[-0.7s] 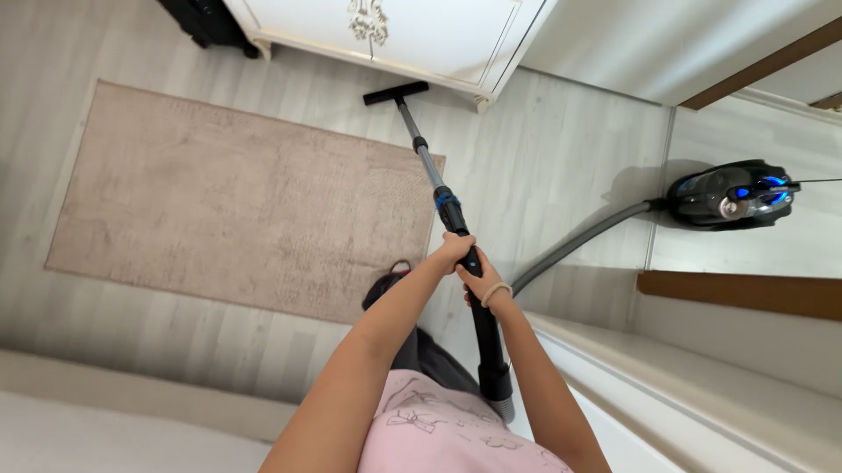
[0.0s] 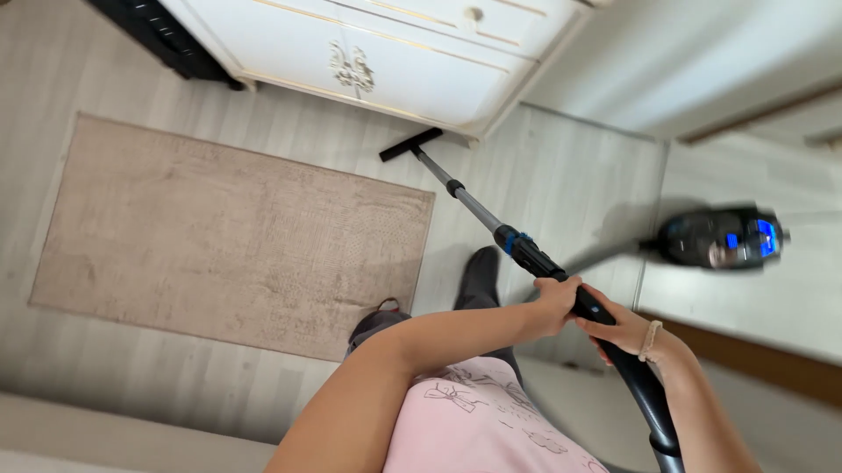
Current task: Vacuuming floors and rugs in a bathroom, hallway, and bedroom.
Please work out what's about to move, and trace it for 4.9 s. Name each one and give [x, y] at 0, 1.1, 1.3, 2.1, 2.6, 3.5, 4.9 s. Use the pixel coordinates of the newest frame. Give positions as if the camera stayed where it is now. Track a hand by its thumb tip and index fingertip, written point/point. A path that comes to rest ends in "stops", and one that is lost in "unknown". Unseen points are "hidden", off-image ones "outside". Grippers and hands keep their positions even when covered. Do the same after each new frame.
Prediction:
black and silver vacuum cleaner wand: [521, 248] [499, 158] [502, 162] [164, 151] [182, 153] [166, 120] [143, 128]
left hand: [578, 277]/[550, 284] [524, 143]/[531, 144] [535, 145]/[542, 147] [202, 149]/[213, 149] [220, 153]/[237, 155] [217, 120]/[228, 131] [230, 213]/[254, 211]
right hand: [575, 323]/[581, 286] [569, 177]/[537, 157] [579, 183]/[539, 158] [238, 180]/[207, 148] [237, 179]/[209, 148] [279, 165]/[232, 120] [196, 156]/[189, 140]

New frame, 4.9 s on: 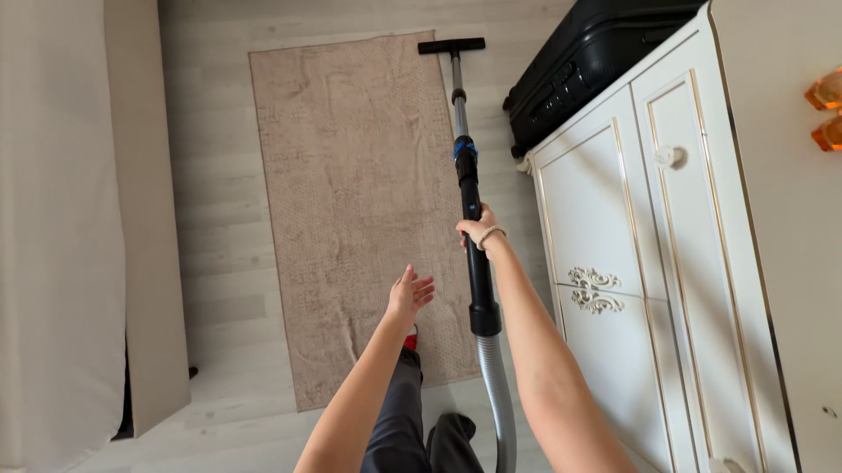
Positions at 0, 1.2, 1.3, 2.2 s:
black and silver vacuum cleaner wand: [466, 168] [457, 425] [447, 396] [428, 193]
left hand: [410, 265]/[418, 274] [495, 441]/[490, 447] [485, 418]/[479, 424] [456, 216]/[451, 222]
right hand: [458, 226]/[469, 207] outside outside/[495, 446] [449, 274]/[463, 232]

